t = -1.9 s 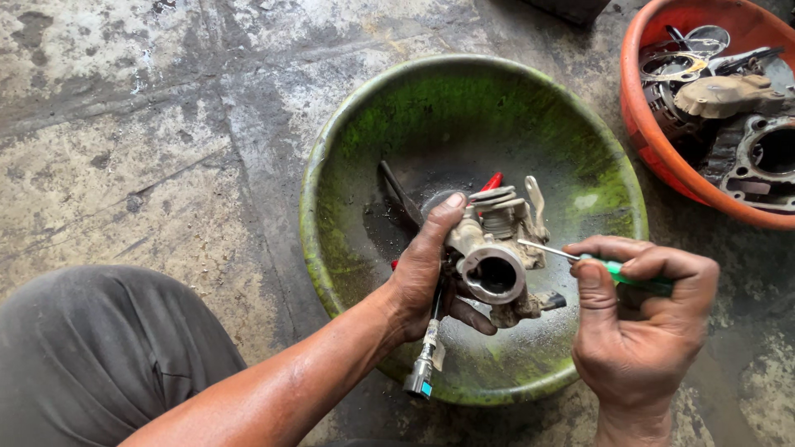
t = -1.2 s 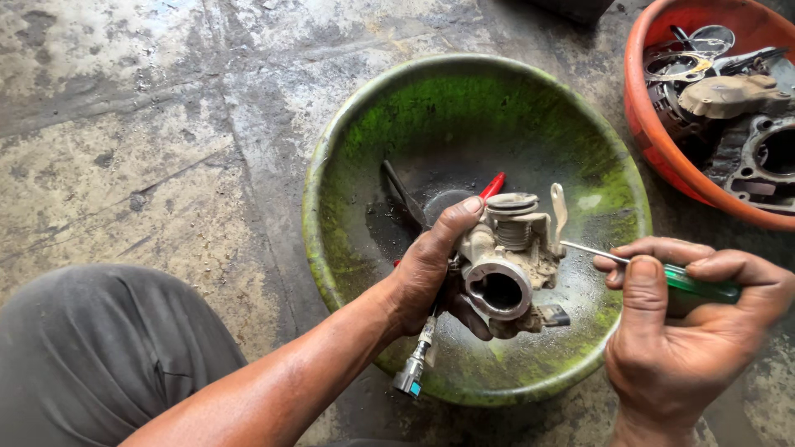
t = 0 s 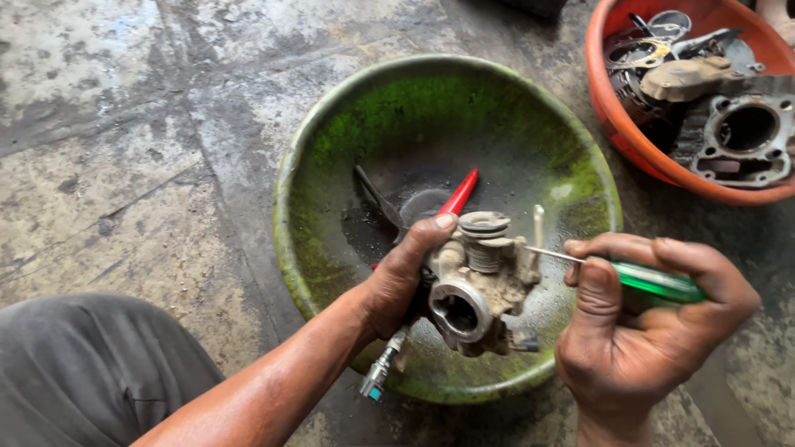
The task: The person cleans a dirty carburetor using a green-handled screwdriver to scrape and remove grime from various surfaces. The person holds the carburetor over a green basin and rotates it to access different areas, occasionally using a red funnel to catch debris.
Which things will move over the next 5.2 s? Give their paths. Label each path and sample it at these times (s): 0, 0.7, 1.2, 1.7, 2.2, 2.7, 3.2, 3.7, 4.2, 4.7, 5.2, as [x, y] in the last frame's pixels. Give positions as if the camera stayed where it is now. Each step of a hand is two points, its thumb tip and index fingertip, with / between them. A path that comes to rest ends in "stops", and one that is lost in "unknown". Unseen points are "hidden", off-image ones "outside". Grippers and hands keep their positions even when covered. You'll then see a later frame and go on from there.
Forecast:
dirty metal carburetor: [482, 282] [494, 299] [486, 281] [486, 273] [487, 259] [478, 251] [475, 250] [464, 240] stops
green-handled screwdriver: [627, 274] [692, 301] [677, 293] [615, 275] [589, 279] [603, 269] [596, 274] [600, 267] [594, 265] [596, 272] [573, 281]
left hand: [449, 218]/[497, 229] [461, 228]/[510, 251] [452, 214]/[504, 230] [450, 213]/[495, 223] [453, 212]/[474, 246] [437, 213]/[468, 219] [435, 211]/[465, 221] [416, 203]/[463, 208] [418, 203]/[460, 212] [417, 201]/[457, 209] [417, 203]/[453, 208]
right hand: [595, 272]/[659, 276] [616, 264]/[677, 267] [625, 274]/[705, 265] [572, 259]/[639, 265] [549, 261]/[612, 265] [572, 258]/[620, 256] [571, 250]/[614, 254] [580, 251]/[613, 256] [571, 255]/[605, 255] [568, 250]/[611, 257] [538, 264]/[596, 273]

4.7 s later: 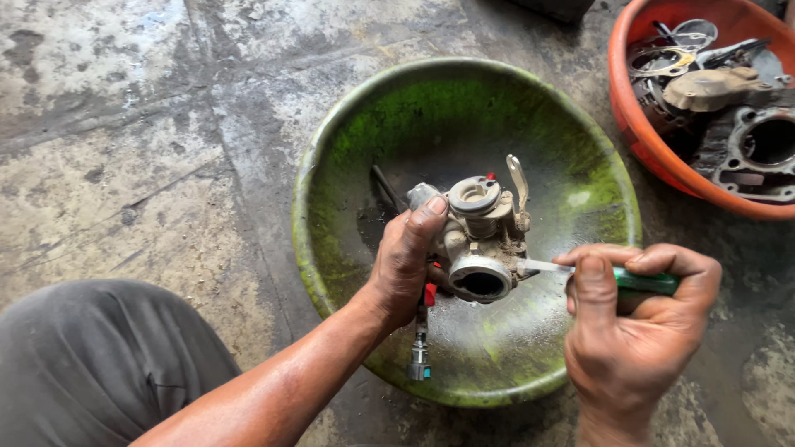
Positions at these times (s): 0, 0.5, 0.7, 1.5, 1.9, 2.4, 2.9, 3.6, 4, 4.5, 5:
dirty metal carburetor: [477, 238] [479, 237] [482, 236] [489, 253] [475, 243] [495, 252] [489, 248] [470, 255] [470, 258] [459, 249] [465, 258]
green-handled screwdriver: [617, 278] [593, 286] [573, 281] [584, 276] [636, 277] [593, 275] [595, 289] [648, 264] [593, 260] [579, 257] [577, 262]
left hand: [436, 201]/[474, 210] [436, 202]/[470, 209] [439, 205]/[477, 213] [451, 200]/[490, 244] [434, 188]/[483, 217] [454, 208]/[490, 226] [451, 203]/[488, 227] [419, 202]/[484, 211] [418, 203]/[481, 215] [416, 194]/[479, 210] [421, 209]/[482, 224]
right hand: [589, 255]/[632, 264] [558, 268]/[617, 279] [535, 272]/[590, 273] [552, 274]/[614, 276] [599, 268]/[654, 276] [570, 266]/[629, 284] [573, 264]/[632, 284] [644, 241]/[661, 253] [590, 246]/[593, 246] [575, 248]/[587, 243] [568, 247]/[577, 243]

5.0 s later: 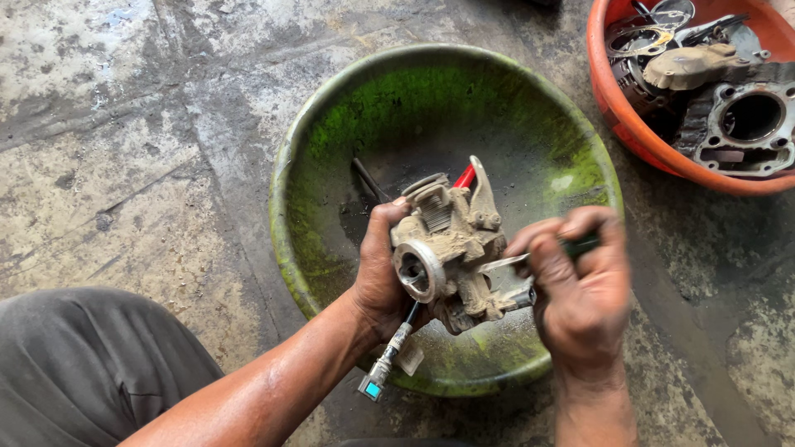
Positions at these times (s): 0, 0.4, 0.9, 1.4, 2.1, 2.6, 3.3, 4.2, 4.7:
dirty metal carburetor: [450, 252] [455, 257] [438, 231] [424, 217] [434, 210] [437, 217] [447, 203] [447, 220] [448, 226]
green-handled screwdriver: [559, 252] [561, 264] [617, 271] [557, 280] [551, 274] [568, 262] [536, 282] [620, 266] [576, 269]
left hand: [403, 204]/[466, 218] [409, 199]/[469, 215] [376, 192]/[442, 181] [358, 186]/[419, 172] [372, 175]/[453, 197] [376, 181]/[460, 205] [377, 181]/[454, 191] [385, 182]/[466, 205] [393, 185]/[463, 213]
right hand: [550, 237]/[559, 232] [553, 254]/[569, 252] [575, 242]/[640, 255] [532, 262]/[595, 270] [514, 261]/[574, 261] [536, 252]/[591, 250] [505, 262]/[537, 290] [580, 252]/[630, 254] [543, 258]/[600, 259]

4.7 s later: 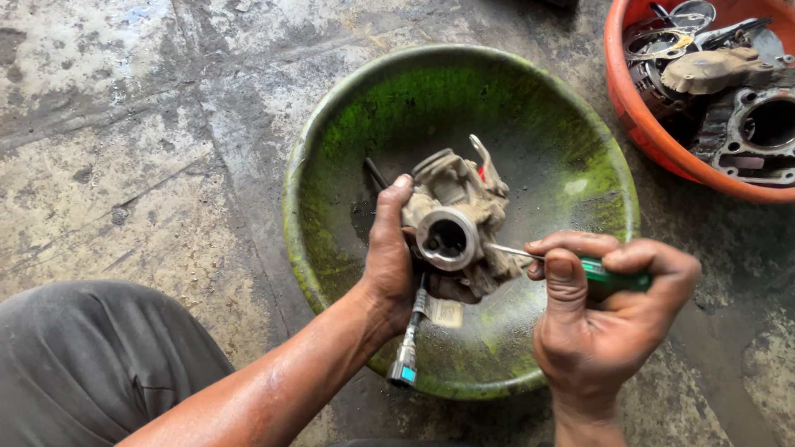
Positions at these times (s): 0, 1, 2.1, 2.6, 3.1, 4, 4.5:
dirty metal carburetor: [457, 223] [464, 239] [474, 248] [479, 241] [475, 268] [492, 260] [499, 261]
green-handled screwdriver: [589, 268] [594, 238] [614, 244] [621, 211] [603, 254] [664, 290] [636, 273]
left hand: [403, 182]/[473, 212] [416, 194]/[479, 232] [439, 195]/[480, 201] [442, 195]/[487, 193] [439, 223]/[486, 224] [448, 220]/[489, 221] [460, 219]/[492, 238]
right hand: [554, 257]/[613, 258] [582, 222]/[600, 215] [604, 221]/[624, 217] [617, 192]/[636, 179] [607, 237]/[611, 231] [641, 282]/[679, 272] [605, 261]/[646, 266]

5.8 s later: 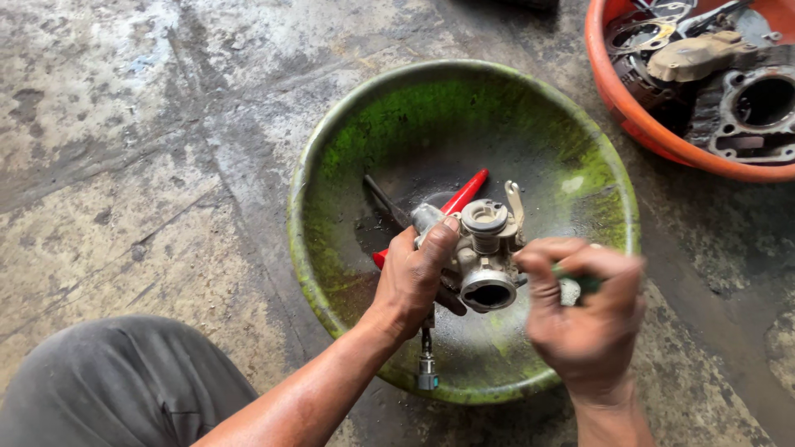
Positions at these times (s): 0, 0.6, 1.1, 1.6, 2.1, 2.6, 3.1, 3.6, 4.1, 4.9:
dirty metal carburetor: [482, 252] [469, 247] [482, 236] [479, 241] [474, 239] [464, 234] [463, 230] [472, 246] [491, 265] [488, 262]
green-handled screwdriver: [562, 274] [568, 253] [574, 250] [601, 246] [579, 247] [599, 248] [549, 274] [572, 267] [591, 257] [602, 255]
left hand: [448, 221]/[460, 239] [435, 227]/[445, 228] [478, 242]/[458, 213] [454, 236]/[452, 217] [452, 233]/[450, 212] [423, 230]/[448, 215] [419, 213]/[459, 214] [427, 206]/[484, 228] [449, 215]/[494, 228] [448, 227]/[475, 242]
right hand: [532, 257]/[579, 258] [547, 240]/[572, 238] [544, 244]/[573, 234] [573, 235]/[599, 225] [551, 240]/[586, 238] [578, 236]/[607, 233] [519, 266]/[567, 267] [536, 263]/[584, 263] [553, 257]/[609, 257] [566, 238]/[616, 247]

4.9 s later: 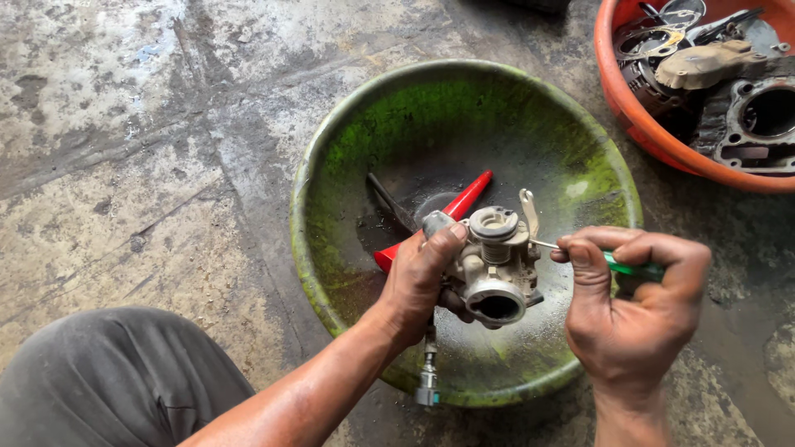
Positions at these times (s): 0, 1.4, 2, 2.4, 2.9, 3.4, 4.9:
dirty metal carburetor: [493, 264] [510, 253] [507, 255] [433, 155] [422, 133] [421, 124] [466, 238]
green-handled screwdriver: [610, 261] [618, 243] [599, 246] [689, 236] [687, 315] [686, 364] [640, 281]
red plastic funnel: [460, 204] [460, 204] [460, 204] [460, 204] [547, 247] [635, 341] [635, 341]
left hand: [455, 227]/[479, 243] [493, 310]/[505, 267] [491, 314]/[512, 262] [433, 190]/[407, 147] [420, 144]/[393, 125] [411, 130]/[391, 111] [434, 202]/[442, 200]
right hand: [575, 242]/[625, 253] [580, 243]/[616, 217] [572, 241]/[605, 224] [646, 228]/[665, 211] [584, 278]/[596, 261] [647, 350]/[681, 327] [594, 261]/[630, 265]

